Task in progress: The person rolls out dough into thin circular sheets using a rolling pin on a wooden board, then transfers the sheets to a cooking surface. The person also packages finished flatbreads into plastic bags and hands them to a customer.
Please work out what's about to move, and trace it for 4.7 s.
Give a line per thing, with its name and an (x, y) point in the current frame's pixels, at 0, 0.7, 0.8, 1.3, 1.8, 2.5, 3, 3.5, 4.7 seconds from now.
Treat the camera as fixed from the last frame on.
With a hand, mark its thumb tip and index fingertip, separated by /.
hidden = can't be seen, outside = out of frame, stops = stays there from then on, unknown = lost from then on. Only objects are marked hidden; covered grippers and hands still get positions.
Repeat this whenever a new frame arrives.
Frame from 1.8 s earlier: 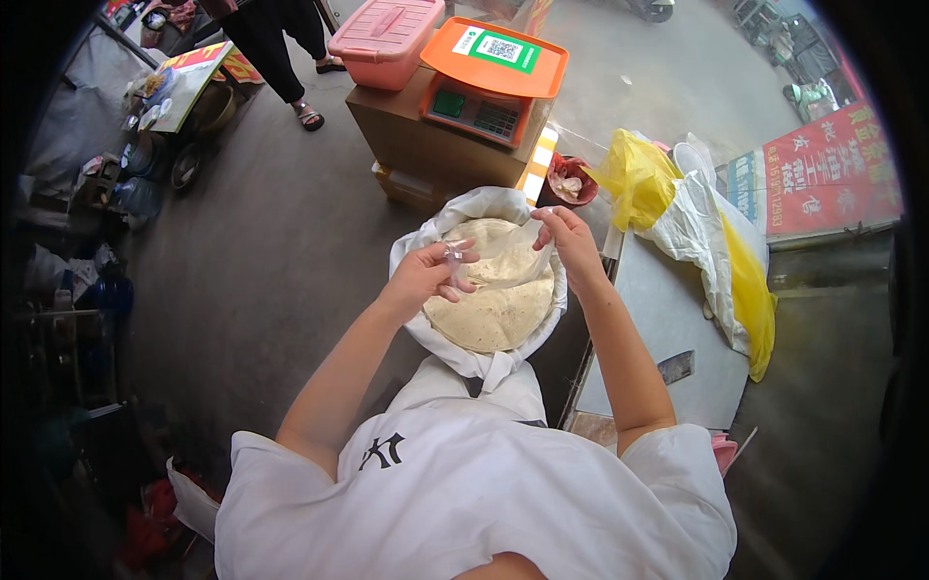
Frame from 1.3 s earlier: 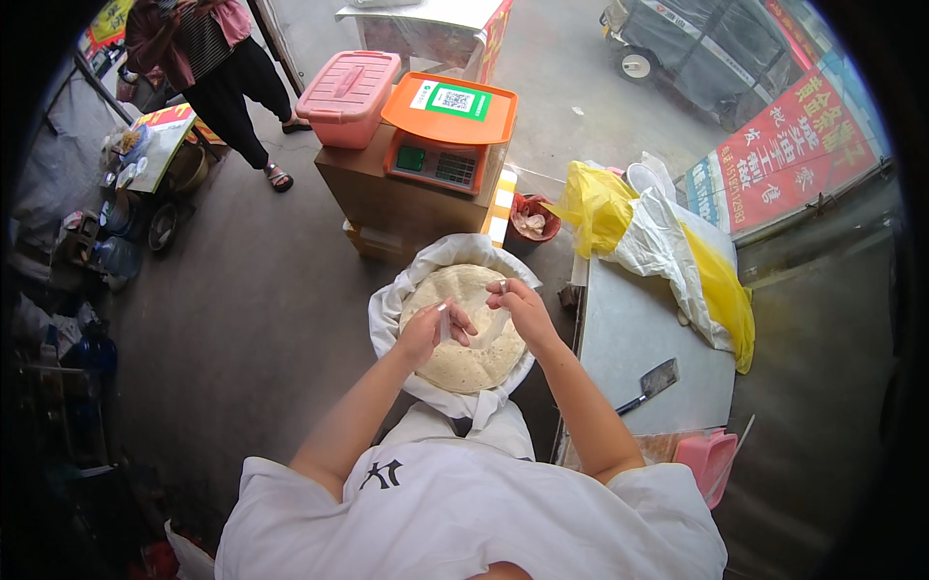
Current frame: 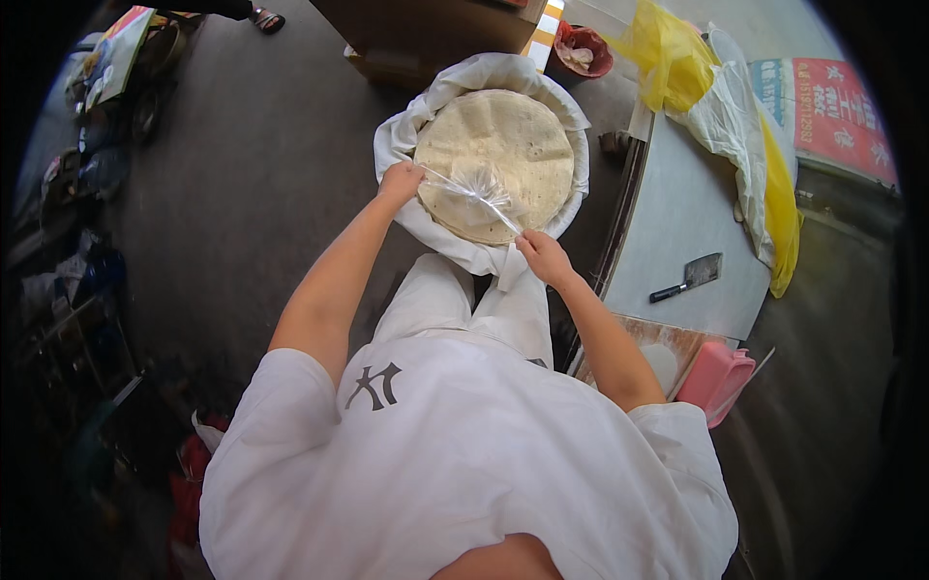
clear plastic bag of flatbread: (476, 196) (478, 173) (481, 174) (493, 168) (487, 168) (514, 182) hidden hidden outside
left hand: (426, 166)/(421, 181) (481, 180)/(480, 192) (476, 172)/(478, 184) (486, 187)/(485, 156) (480, 186)/(479, 195) (497, 183)/(496, 175) (545, 155)/(544, 144) (414, 18)/(414, 9) outside
right hand: (519, 239)/(522, 244) (489, 193)/(483, 188) (487, 191)/(483, 190) (491, 183)/(493, 193) (484, 193)/(488, 198) (497, 178)/(501, 183) (563, 103)/(565, 135) outside (581, 278)/(577, 281)

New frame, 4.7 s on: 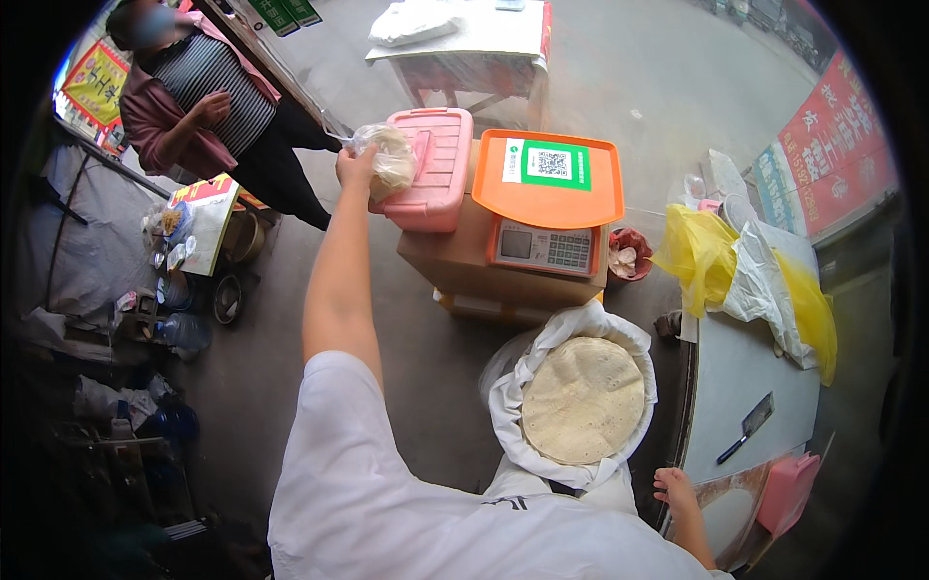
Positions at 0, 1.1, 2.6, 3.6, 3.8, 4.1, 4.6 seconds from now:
clear plastic bag of flatbread: (385, 159) (455, 210) hidden hidden hidden hidden hidden
wooden rolling pin: hidden hidden (747, 501) (691, 534) (692, 533) (696, 528) (720, 525)
thin round dough sheet: (730, 519) (730, 519) (730, 519) (710, 542) (713, 542) (715, 537) (727, 524)
left hand: (374, 144)/(357, 145) (625, 364)/(603, 335) (676, 522)/(697, 514) (721, 508)/(724, 495) (685, 538)/(703, 532) (700, 533)/(718, 525) (722, 511)/(726, 507)
right hand: (661, 472)/(658, 474) (697, 503)/(691, 506) (724, 558)/(732, 555) (659, 570)/(672, 567) (652, 572)/(665, 568) (657, 574)/(668, 573) (687, 572)/(694, 571)

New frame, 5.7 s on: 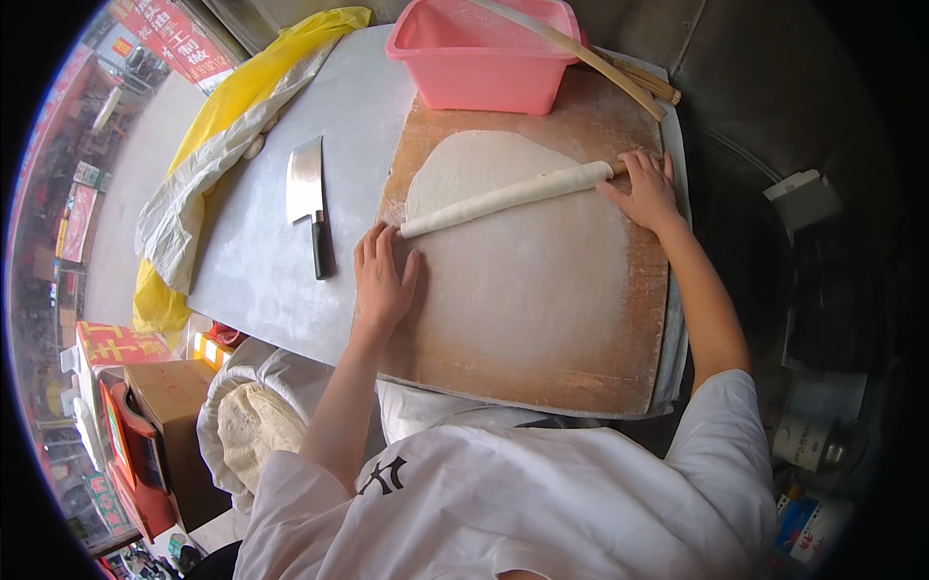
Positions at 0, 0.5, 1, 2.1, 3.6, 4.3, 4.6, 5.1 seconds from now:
wooden rolling pin: (508, 197) (552, 332) (484, 299) (556, 307) (511, 247) (490, 280) (469, 314) (539, 187)
thin round dough sheet: (501, 178) (520, 256) (533, 255) (524, 290) (510, 246) (522, 247) (515, 253) (536, 175)
left hand: (411, 251)/(393, 223) (414, 326)/(401, 309) (500, 287)/(494, 247) (417, 305)/(416, 269) (398, 280)/(391, 279) (405, 261)/(405, 263) (473, 332)/(472, 281) (658, 266)/(659, 253)
right hand: (603, 187)/(626, 156) (654, 372)/(659, 348) (555, 385)/(557, 357) (591, 318)/(604, 271) (607, 347)/(611, 323) (581, 366)/(580, 339) (561, 391)/(560, 365) (647, 282)/(654, 264)

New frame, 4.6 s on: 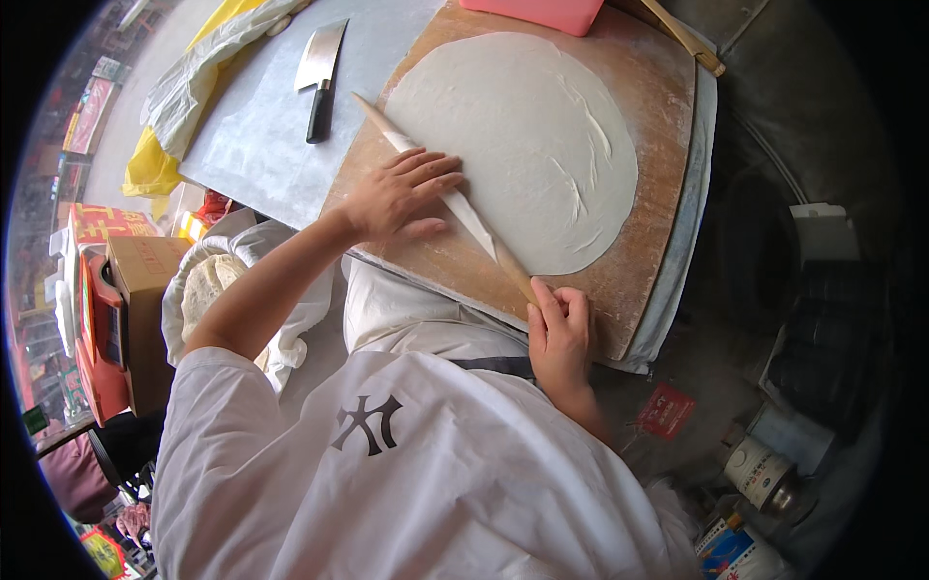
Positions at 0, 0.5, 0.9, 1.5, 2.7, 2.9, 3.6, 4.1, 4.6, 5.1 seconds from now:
wooden rolling pin: (453, 200) (556, 105) (517, 208) (531, 116) (534, 132) (521, 130) (532, 145) (633, 187) (799, 273) (738, 227)
thin round dough sheet: (515, 149) (557, 89) (516, 174) (518, 91) (521, 145) (516, 145) (569, 135) (619, 197) (805, 303) (769, 274)
left hand: (453, 220)/(465, 168) (665, 201)/(670, 190) (391, 174)/(392, 139) (435, 38)/(414, 19) (396, 142)/(387, 148) (400, 133)/(392, 135) (395, 110)/(388, 90) (389, 115)/(385, 98) (374, 112)/(372, 95) (372, 113)/(369, 97)
right hand: (533, 310)/(538, 279) (651, 225)/(661, 209) (640, 245)/(645, 222) (600, 49)/(624, 62) (586, 260)/(594, 226) (566, 268)/(577, 231) (584, 272)/(593, 271) (653, 341)/(618, 377) (787, 339)/(764, 345) (718, 275)/(713, 282)

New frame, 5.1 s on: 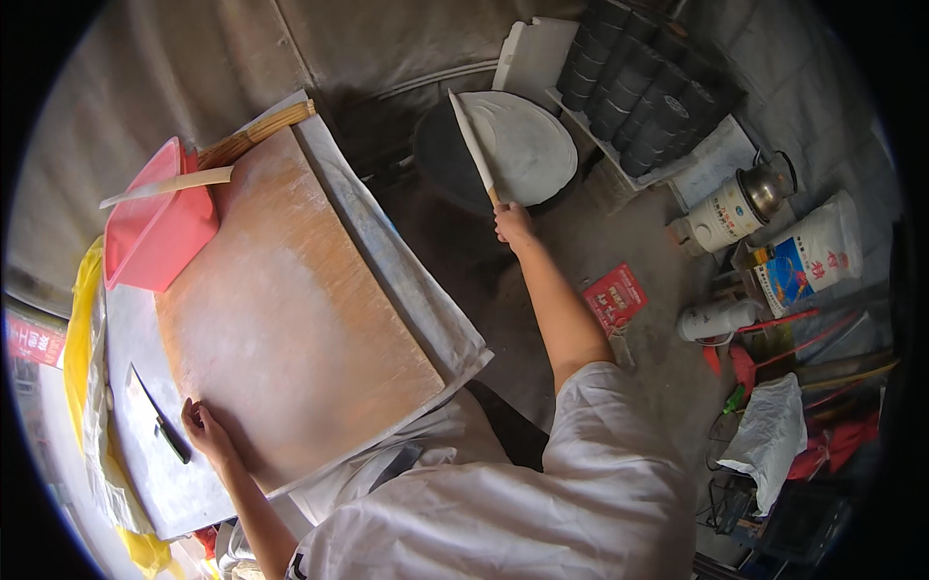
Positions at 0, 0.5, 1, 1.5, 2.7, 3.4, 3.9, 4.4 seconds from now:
wooden rolling pin: (475, 151) (326, 117) (231, 279) (257, 274) stops
thin round dough sheet: (515, 148) (488, 145) stops
black-handled cleaver: (151, 410) (151, 410) (149, 416) (140, 386) (194, 396) (127, 390) (116, 394) (142, 372)
small dough ball: hidden hidden hidden hidden hidden (120, 395) (115, 391) (133, 446)
left hand: (197, 407)/(187, 399) (203, 406)/(197, 399) (199, 445)/(178, 443) (109, 294)/(114, 296) (107, 228)/(120, 234) (77, 413)/(82, 408) (110, 388)/(109, 388) (124, 453)/(126, 444)
right hand: (488, 206)/(493, 214) (378, 213)/(377, 200) (284, 304)/(268, 291) (200, 420)/(176, 400) (249, 405)/(219, 373) (146, 373)/(137, 366) (127, 381)/(122, 379) (170, 368)/(157, 356)

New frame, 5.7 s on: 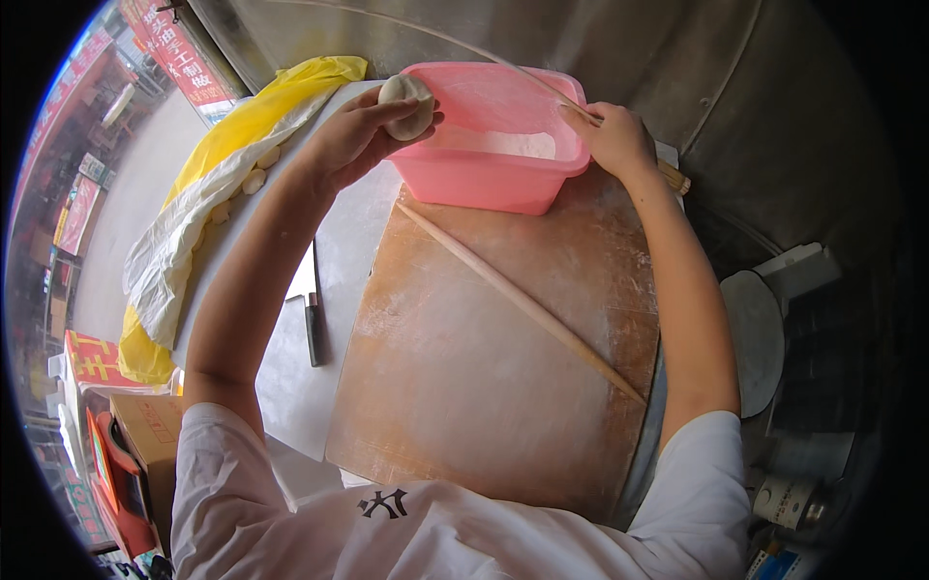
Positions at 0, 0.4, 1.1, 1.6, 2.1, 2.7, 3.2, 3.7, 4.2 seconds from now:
wooden rolling pin: (523, 300) (523, 300) (523, 300) (523, 300) (523, 300) (536, 284) (542, 270) (546, 244) (514, 308)
small dough ball: (406, 107) hidden hidden (444, 126) (495, 355) (482, 361) (460, 345) (471, 345) (478, 314)
pink plastic flour tub: (491, 135) (484, 141) (479, 135) (480, 135) (477, 191) stops
long flat bamboo turning stick: (472, 51) (439, 125) (444, 115) (480, 90) (645, 292) stops
left hand: (419, 100)/(429, 94) (448, 169)/(451, 158) (505, 201)/(481, 190) (458, 119)/(459, 120) (479, 367)/(500, 342) (480, 374)/(480, 342) (525, 349)/(518, 297) (518, 337)/(494, 292) (421, 283)/(410, 266)
right hand: (590, 126)/(598, 108) (570, 171)/(592, 125) (568, 172)/(591, 127) (558, 135)/(582, 114) (587, 320)/(592, 298) (559, 349)/(575, 328) (595, 336)/(613, 325) (608, 364)/(620, 345) (581, 311)/(595, 282)

